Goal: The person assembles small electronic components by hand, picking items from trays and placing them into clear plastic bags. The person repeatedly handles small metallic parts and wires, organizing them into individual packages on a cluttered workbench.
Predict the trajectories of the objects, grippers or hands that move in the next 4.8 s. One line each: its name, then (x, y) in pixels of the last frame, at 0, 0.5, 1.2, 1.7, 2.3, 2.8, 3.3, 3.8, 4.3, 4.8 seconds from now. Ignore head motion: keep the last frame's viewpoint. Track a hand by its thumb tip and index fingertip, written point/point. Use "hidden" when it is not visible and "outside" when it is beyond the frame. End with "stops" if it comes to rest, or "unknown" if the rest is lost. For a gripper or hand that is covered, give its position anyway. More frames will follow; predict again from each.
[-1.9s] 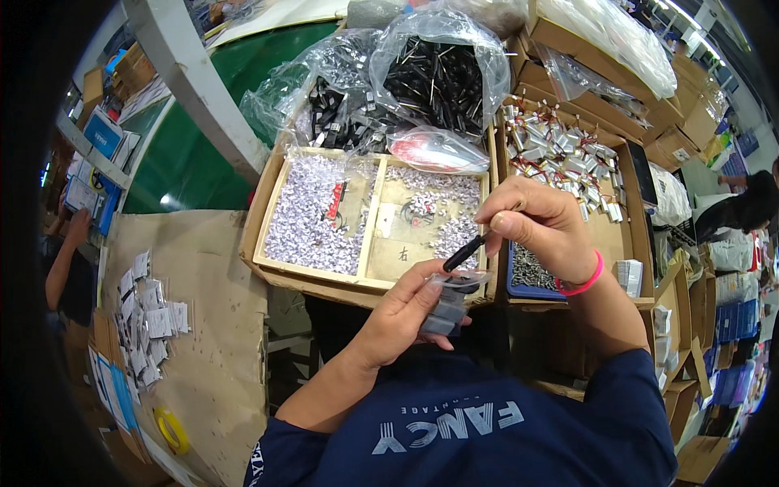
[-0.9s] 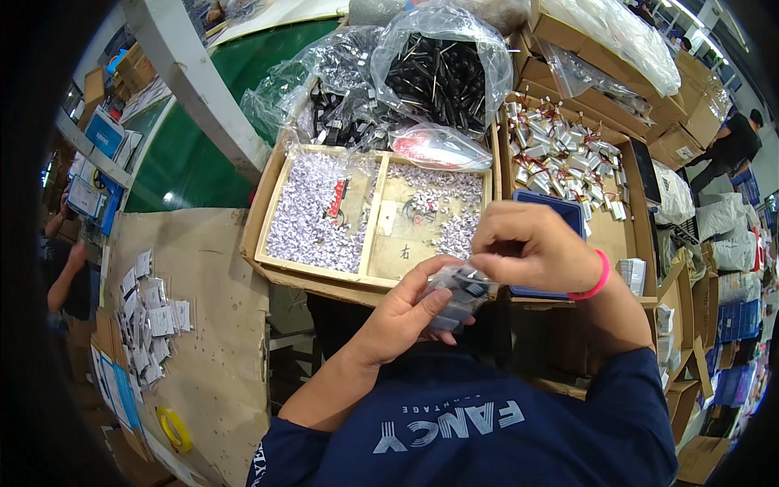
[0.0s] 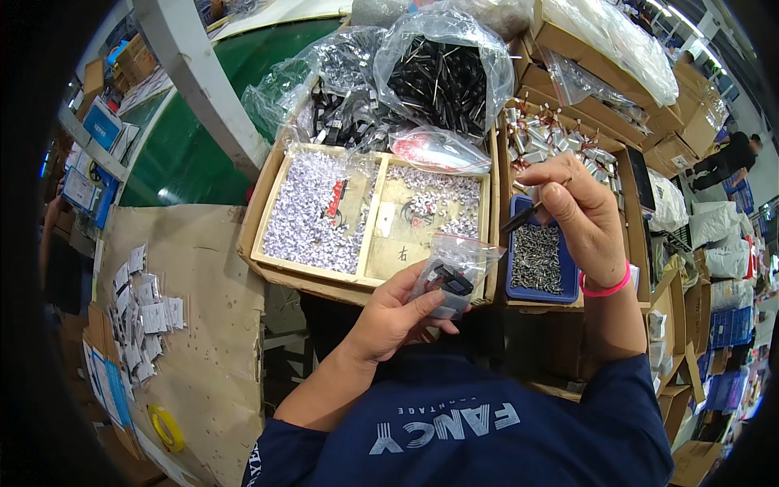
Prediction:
clear zip bag filled with parts: (453, 278) (455, 281) (453, 284) (454, 281) (461, 284) (443, 288) (407, 309) (331, 300) (345, 288) (389, 269)
small black screwdriver: (526, 215) (492, 232) (498, 259) (471, 253) (472, 264) hidden hidden hidden hidden hidden
left hand: (442, 293)/(451, 263) (445, 296)/(454, 267) (437, 274)/(450, 258) (452, 298)/(454, 263) (458, 310)/(466, 277) (457, 314)/(459, 279) (416, 329)/(433, 301) (342, 311)/(354, 285) (355, 294)/(367, 274) (403, 283)/(407, 264)
right hand: (541, 189)/(516, 183) (522, 204)/(501, 204) (535, 232)/(514, 233) (504, 239)/(491, 228) (490, 225)/(490, 215) (456, 273)/(439, 253) (388, 249)/(382, 241) (355, 210)/(356, 203) (435, 247)/(440, 242) (434, 220)/(429, 211)

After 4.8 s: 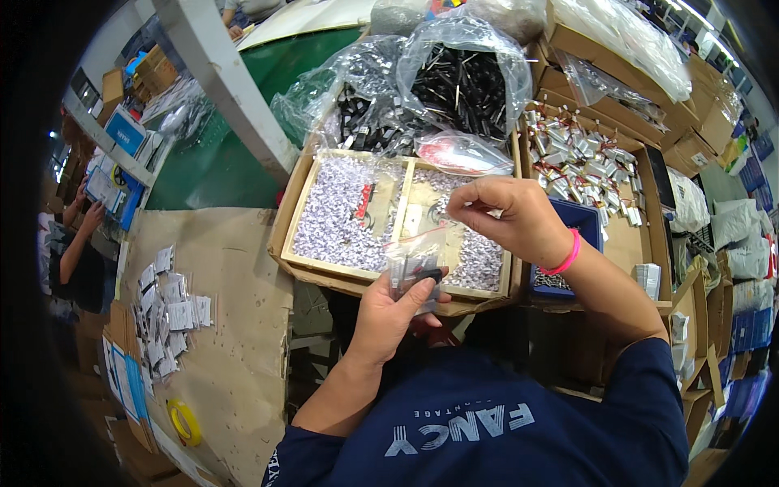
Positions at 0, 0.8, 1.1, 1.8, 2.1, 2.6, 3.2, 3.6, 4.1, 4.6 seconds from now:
clear zip bag filled with parts: (416, 268) (433, 277) (428, 281) (445, 278) (456, 276) (456, 278) (461, 285) (455, 280) (464, 287) (464, 279)
left hand: (429, 281)/(433, 263) (446, 281)/(448, 267) (440, 279)/(438, 258) (459, 282)/(455, 253) (468, 283)/(464, 255) (469, 283)/(468, 260) (470, 291)/(468, 267) (466, 287)/(464, 260) (474, 310)/(480, 268) (452, 265)/(452, 253)
right hand: (459, 219)/(455, 210) (451, 252)/(444, 244) (452, 262)/(439, 253) (552, 266)/(551, 253) (553, 269)/(553, 264) (554, 267)/(550, 260) (492, 272)/(486, 261) (487, 266)/(483, 251) (501, 258)/(500, 251) (485, 261)/(487, 249)

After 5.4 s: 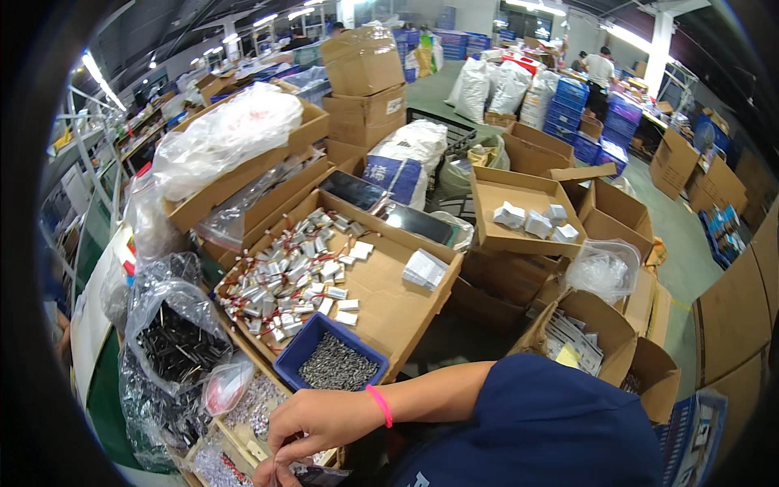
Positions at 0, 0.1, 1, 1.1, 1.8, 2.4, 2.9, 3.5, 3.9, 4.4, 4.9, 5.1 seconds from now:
clear zip bag filled with parts: (304, 472) (313, 473) (315, 479) (316, 479) (330, 476) (321, 463) outside hidden hidden hidden hidden hidden
clear zip bag with red stripe: hidden hidden hidden hidden hidden hidden hidden hidden hidden hidden (220, 409) (264, 462)
left hand: (278, 460)/(287, 460) (278, 460)/(284, 461) (283, 475)/(291, 472) (282, 475)/(289, 470) (300, 470)/(306, 467) (311, 471)/(301, 461) outside unknown
right hand: (288, 462)/(290, 455) (291, 463)/(289, 455) (306, 466)/(307, 455) (303, 465)/(303, 456) (311, 473)/(306, 463) (329, 437)/(327, 435) (315, 456)/(311, 454) (247, 402)/(248, 395) (196, 359)/(199, 354) (237, 381)/(241, 380) (231, 410)/(231, 403) (274, 451)/(271, 447)

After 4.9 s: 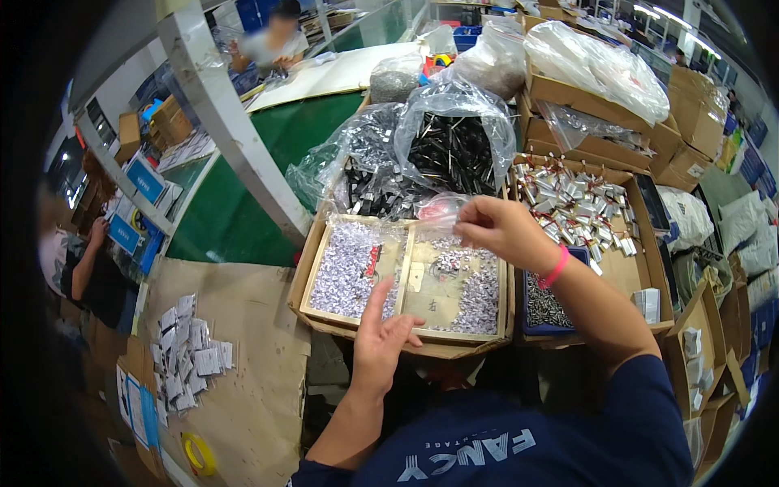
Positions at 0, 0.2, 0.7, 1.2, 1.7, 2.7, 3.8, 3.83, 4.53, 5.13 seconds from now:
clear zip bag with red stripe: (448, 222) (435, 288) (440, 317) (451, 329) (451, 330) (474, 360) (509, 363) (509, 362) (489, 356) (440, 375)
folded white paper leaflet: hidden hidden hidden hidden hidden hidden hidden hidden (639, 287) (455, 330)
left hand: (407, 314)/(402, 288) (416, 301)/(423, 284) (424, 316)/(420, 306) (445, 321)/(451, 317) (448, 319)/(447, 324) (455, 344)/(449, 341) (514, 388)/(530, 349) (513, 385)/(529, 347) (479, 366)/(515, 331) (449, 395)/(483, 333)
right hand: (459, 232)/(460, 228) (459, 292)/(456, 286) (460, 321)/(459, 314) (458, 326)/(458, 317) (458, 321)/(461, 314) (487, 362)/(488, 351) (631, 295)/(625, 288) (640, 284)/(636, 279) (653, 279)/(650, 273) (480, 307)/(474, 300)

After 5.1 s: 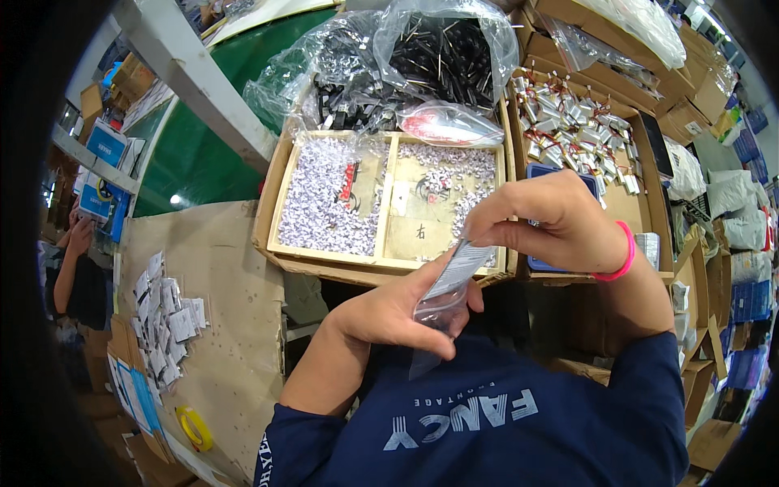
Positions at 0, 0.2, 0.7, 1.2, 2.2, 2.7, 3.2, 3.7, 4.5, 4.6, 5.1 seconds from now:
clear zip bag with red stripe: (437, 323) (444, 315) (457, 303) (459, 304) (472, 280) (497, 266) (459, 253) (440, 252) (432, 261) stops
folded white paper leaflet: (456, 269) (456, 281) (463, 278) (461, 294) (470, 280) (489, 270) (459, 259) (439, 258) (432, 266) stops
silver batteries with red wires: hidden hidden hidden hidden hidden hidden (596, 204) (599, 214) (602, 212) (601, 220) (609, 214)
left hand: (451, 350)/(485, 268) (468, 319)/(487, 281) (462, 299)/(481, 251) (467, 305)/(461, 211) (490, 269)/(499, 258) (453, 216)/(510, 242) (429, 212)/(480, 225) (406, 211)/(458, 221) (399, 223)/(453, 228) stops
right hand: (488, 239)/(481, 231) (471, 250)/(462, 244) (465, 246)/(460, 237) (462, 258)/(448, 252) (493, 250)/(494, 243) (522, 246)/(524, 238) (601, 189)/(599, 188) (594, 224)/(606, 214) (595, 220)/(602, 203) (597, 217)/(600, 205) (610, 213)/(612, 204)

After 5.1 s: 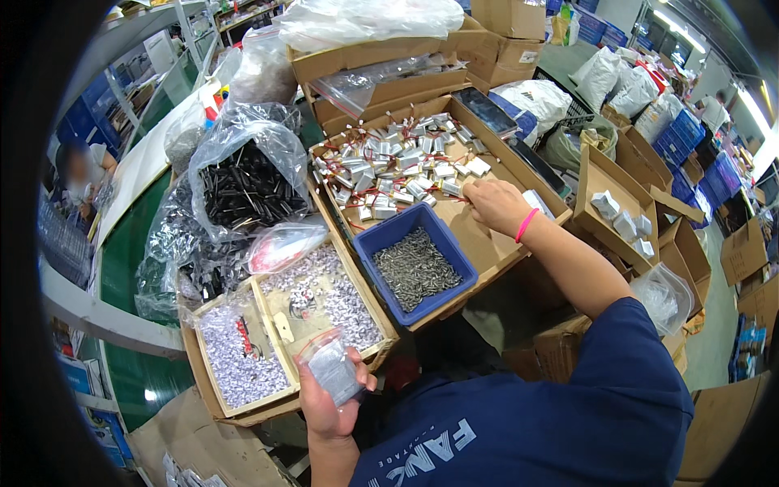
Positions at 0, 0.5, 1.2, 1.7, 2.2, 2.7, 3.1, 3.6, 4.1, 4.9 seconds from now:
clear zip bag with red stripe: (331, 368) (329, 371) (335, 378) (334, 378) (334, 375) (331, 374) (346, 372) (355, 374) (346, 379) (347, 373)
folded white paper leaflet: (333, 371) (332, 374) (336, 381) (336, 381) (336, 379) (333, 378) (346, 379) stops
silver batteries with red wires: (475, 207) (477, 199) (473, 207) (474, 209) (479, 207) (425, 249) (344, 310) (351, 344) (322, 363) (329, 364)
left hand: (289, 356)/(331, 333) (289, 359)/(328, 339) (293, 365)/(336, 343) (295, 362)/(336, 342) (296, 361)/(337, 340) (292, 365)/(337, 339) (304, 365)/(346, 332) (324, 368)/(345, 337) (303, 364)/(342, 334) (305, 357)/(336, 325)
right hand: (474, 206)/(472, 197) (476, 207)/(473, 194) (479, 213)/(471, 201) (473, 218)/(479, 209) (481, 216)/(488, 205) (475, 194)/(479, 189) (351, 330)/(338, 317) (365, 355)/(354, 338) (325, 369)/(317, 350) (325, 358)/(316, 345)

